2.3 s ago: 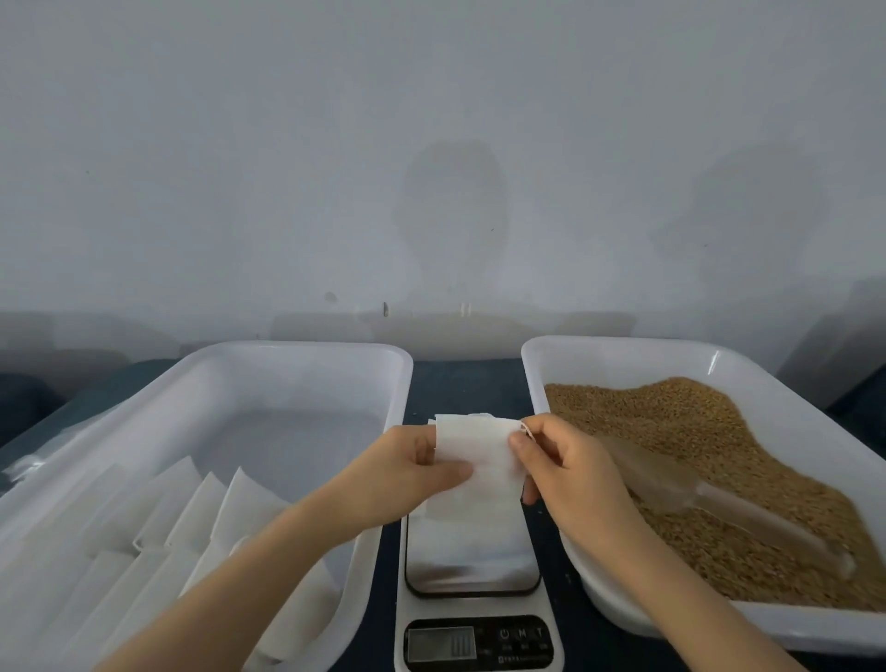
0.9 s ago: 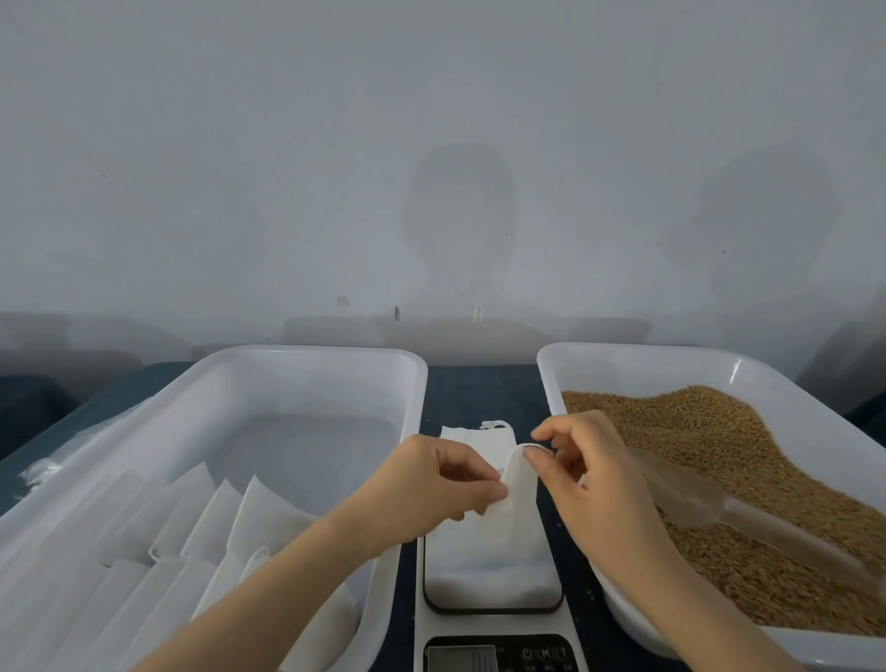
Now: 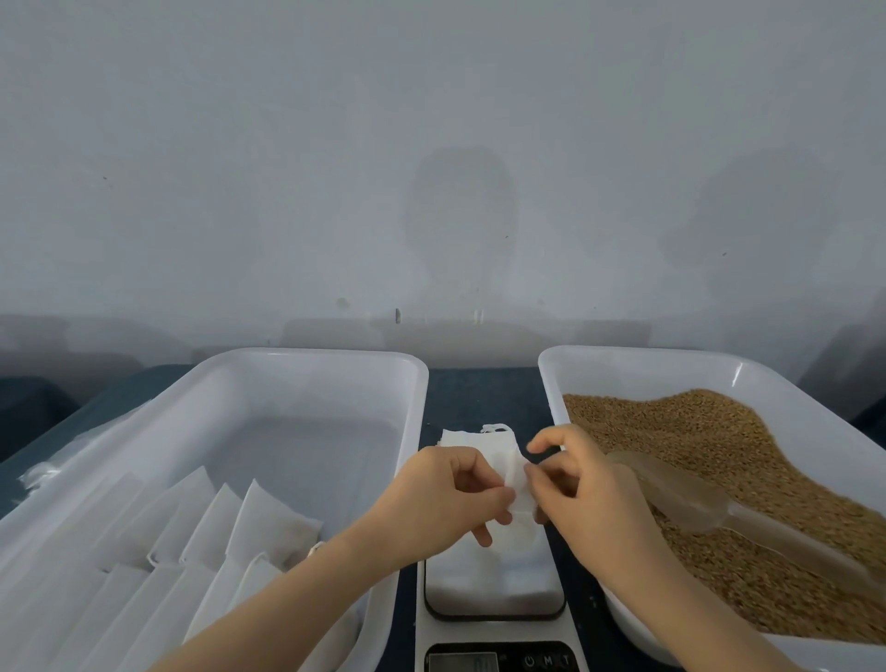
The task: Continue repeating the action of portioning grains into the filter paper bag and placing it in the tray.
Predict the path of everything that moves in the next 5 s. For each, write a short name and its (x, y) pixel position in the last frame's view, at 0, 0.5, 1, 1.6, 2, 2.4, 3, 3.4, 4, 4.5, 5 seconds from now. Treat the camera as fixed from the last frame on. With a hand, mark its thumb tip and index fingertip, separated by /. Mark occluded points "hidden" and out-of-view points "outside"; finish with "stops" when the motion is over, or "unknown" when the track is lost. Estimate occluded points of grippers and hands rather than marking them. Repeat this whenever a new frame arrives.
white filter paper bag: (515, 499) (503, 503) (504, 463) (490, 460) (502, 482) (497, 489) (497, 485) (498, 491) (498, 495) (498, 498) (493, 492)
clear plastic scoop: (716, 509) (716, 509) (716, 509) (716, 509) (716, 509) (716, 509) (713, 505) (681, 498) (609, 444) (633, 468) (667, 455)
left hand: (511, 485)/(498, 499) (498, 474)/(489, 486) (470, 433)/(461, 414) (436, 413)/(451, 441) (539, 520)/(514, 398) (527, 510)/(519, 443) (520, 502)/(519, 447) (519, 504)/(521, 453) (518, 508)/(520, 457) (520, 510)/(520, 453) (517, 507)/(508, 447)
right hand: (523, 472)/(527, 468) (501, 485)/(494, 485) (553, 476)/(515, 479) (533, 459)/(530, 457) (518, 476)/(520, 484) (513, 480)/(515, 477) (739, 488)/(732, 506) (693, 505)/(712, 526) (613, 464)/(625, 446) (604, 481)/(632, 490) (684, 491)/(680, 471)

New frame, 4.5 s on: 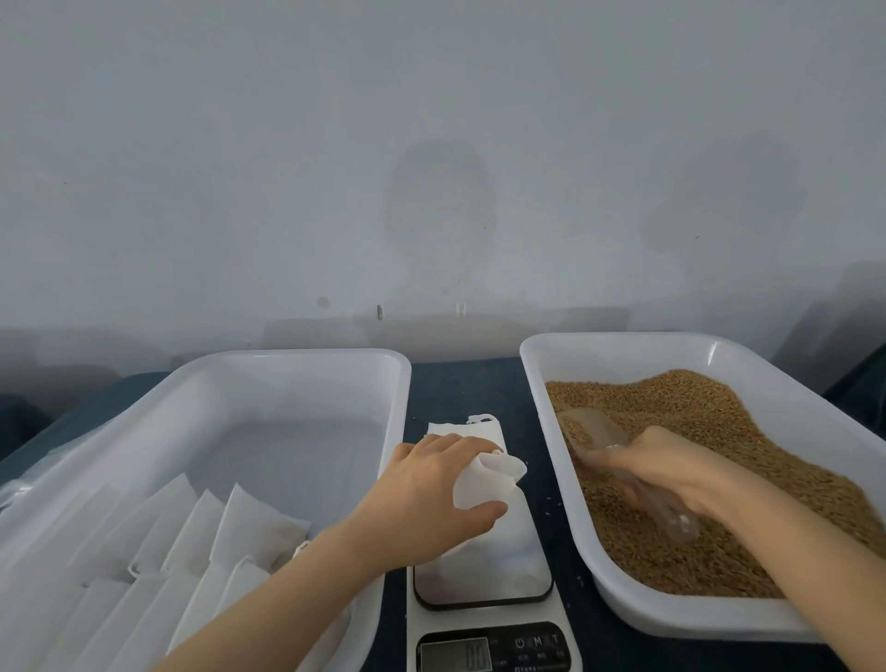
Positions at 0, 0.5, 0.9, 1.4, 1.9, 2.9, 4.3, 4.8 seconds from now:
white filter paper bag: (483, 486) (478, 482) (480, 486) (472, 487) (467, 533) (467, 540) (476, 518) (479, 515)
clear plastic scoop: (613, 449) (644, 434) (614, 452) (596, 444) (599, 457) (577, 458) (560, 402) (636, 445)
left hand: (505, 497)/(503, 441) (502, 494)/(491, 436) (504, 500)/(497, 439) (499, 493)/(501, 437) (500, 511)/(504, 444) (501, 504)/(488, 501) (484, 474)/(472, 473) (474, 471)/(474, 478)
right hand: (586, 464)/(614, 471) (662, 468)/(657, 449) (650, 464)/(625, 437) (632, 449)/(611, 430) (629, 466)/(613, 444) (595, 447)/(576, 438) (647, 385)/(613, 373) (664, 464)/(660, 424)

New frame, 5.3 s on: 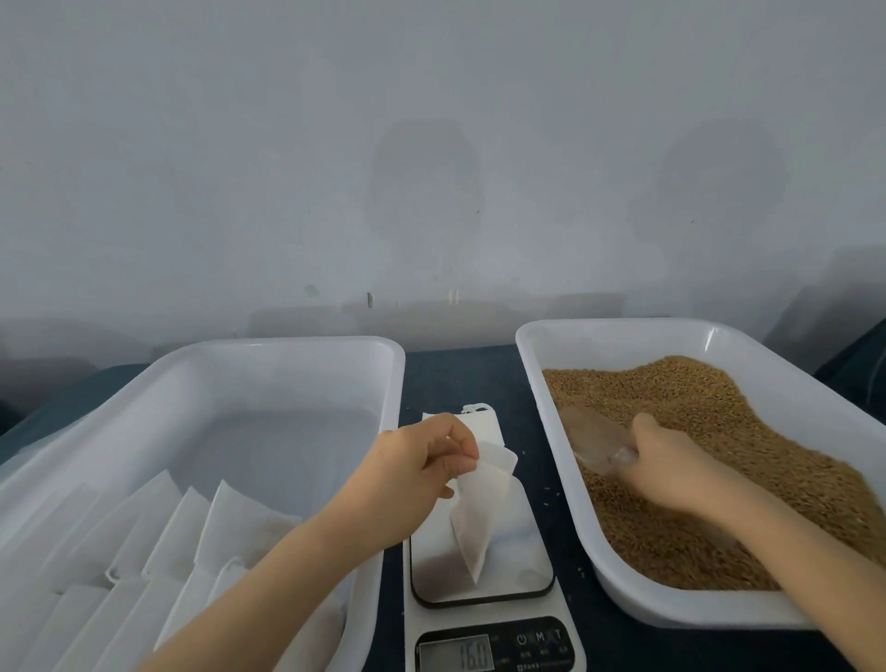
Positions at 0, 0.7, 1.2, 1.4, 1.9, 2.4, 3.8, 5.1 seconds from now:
clear plastic scoop: (613, 448) (624, 444) (652, 429) (664, 426) (553, 456) (508, 448) (425, 515) (615, 459)
right hand: (610, 453)/(626, 449) (620, 449)/(634, 443) (672, 429)/(673, 430) (694, 425)/(687, 412) (626, 417)/(604, 396) (600, 384)/(578, 375) (577, 365)/(546, 364) (647, 449)/(660, 458)

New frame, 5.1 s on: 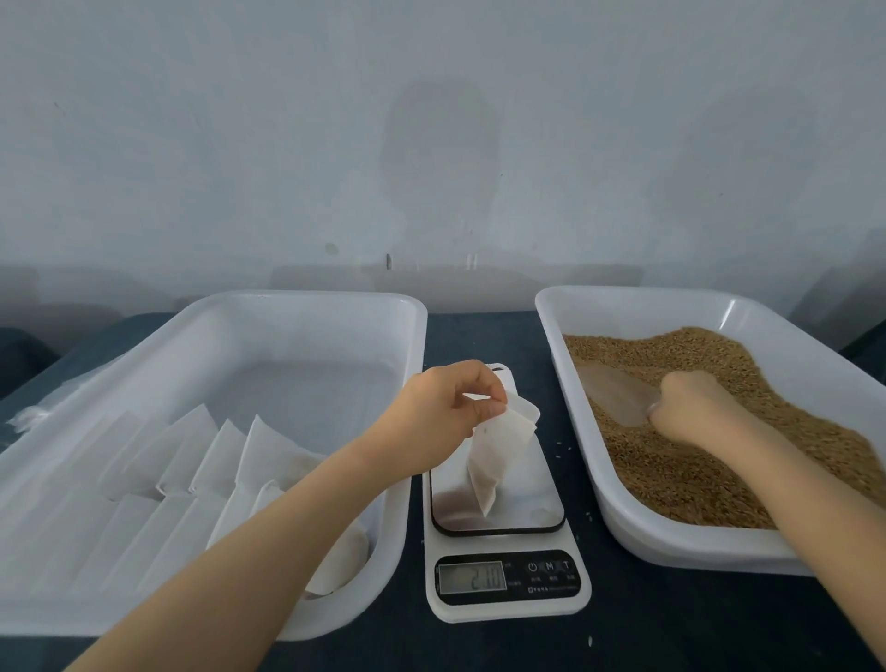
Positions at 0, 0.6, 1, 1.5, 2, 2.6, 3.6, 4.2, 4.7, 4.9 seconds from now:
white filter paper bag: (497, 450) (508, 446) (497, 434) (509, 423) (506, 416) (508, 432) (509, 433) (511, 433) (512, 436) (514, 428)
left hand: (498, 401)/(503, 404) (497, 401)/(505, 403) (499, 391)/(499, 396) (475, 403)/(493, 363) (469, 394)/(486, 396) (474, 403)/(491, 402) (476, 403)/(495, 399) (478, 403)/(497, 400) (499, 411)/(488, 421) (502, 405)/(498, 417)
right hand: (660, 410)/(671, 420) (607, 346)/(605, 336) (492, 424)/(510, 424) (518, 407)/(501, 374) (531, 390)/(523, 389) (519, 402)/(514, 404) (521, 401)/(513, 403) (520, 402)/(513, 403) (513, 407)/(510, 406) (516, 411)/(516, 410)

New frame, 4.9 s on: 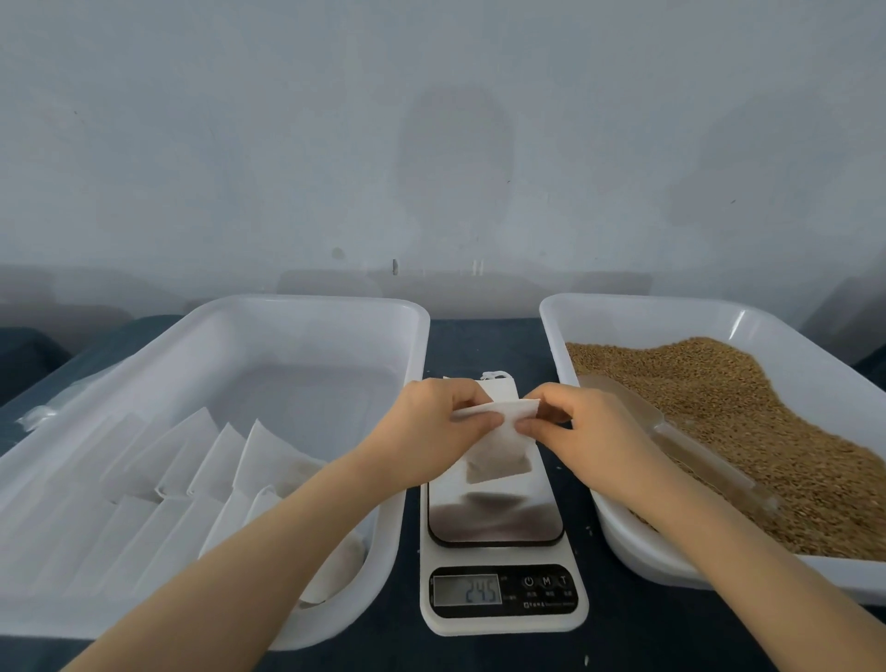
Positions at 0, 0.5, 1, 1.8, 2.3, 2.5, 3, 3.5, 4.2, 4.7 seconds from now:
white filter paper bag: (500, 442) (416, 352) (321, 452) (330, 422) stops
white filter paper bag: hidden (497, 395) (497, 395) (497, 395) (509, 386) (511, 421) (489, 414) (520, 372) (531, 414) (531, 413)
left hand: (501, 414)/(495, 426) (386, 322)/(378, 352) (296, 448)/(292, 428) (477, 408)/(471, 391) (482, 379)/(472, 386) (475, 411)/(459, 415) (469, 393)/(456, 406) (483, 384)/(501, 384) (497, 391)/(507, 421) (509, 411)/(509, 423)
right hand: (514, 420)/(515, 420) (532, 393)/(522, 385) (539, 395)/(523, 389) (552, 385)/(534, 383) (521, 427)/(498, 438) (522, 433)/(499, 445) (527, 399)/(510, 404) (519, 359)/(507, 363) (514, 378)/(504, 384) (503, 385)/(500, 383)

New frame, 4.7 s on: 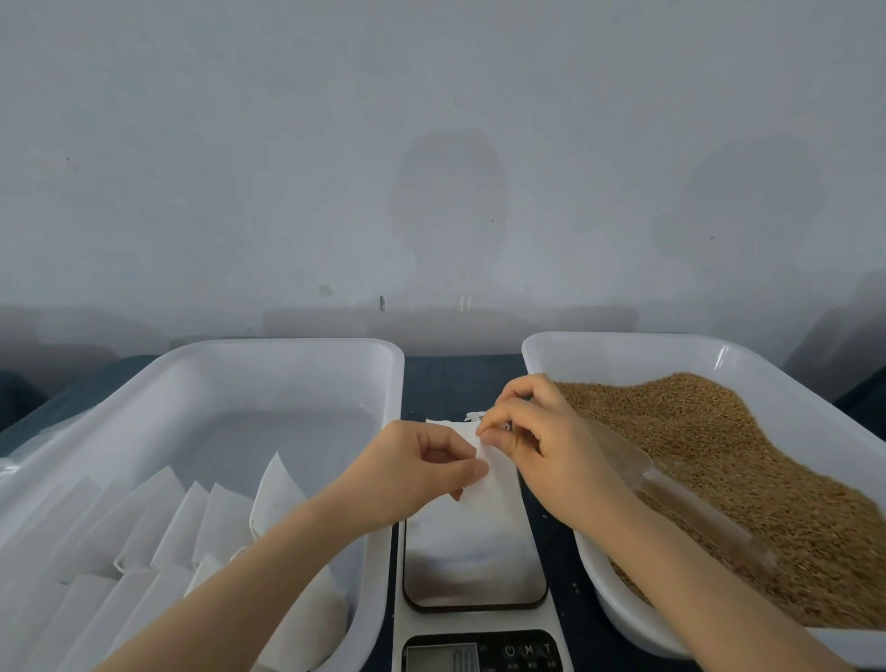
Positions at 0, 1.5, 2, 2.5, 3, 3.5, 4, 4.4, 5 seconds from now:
white filter paper bag: (490, 485) (447, 425) (460, 421) (461, 411) (473, 417) (482, 449) (469, 451) (478, 450) (483, 449)
left hand: (486, 463)/(485, 477) (497, 468)/(475, 480) (427, 389)/(403, 371) (429, 401)/(430, 411) (422, 393)/(423, 424) (519, 501)/(498, 378) (509, 480)/(489, 411) (497, 470)/(481, 421) (502, 472)/(483, 421)
right hand: (480, 434)/(477, 433) (489, 429)/(505, 420) (502, 417)/(494, 417) (505, 412)/(494, 403) (514, 415)/(488, 410) (489, 419)/(486, 426) (480, 427)/(478, 433) (517, 387)/(501, 396) (636, 470)/(673, 492)

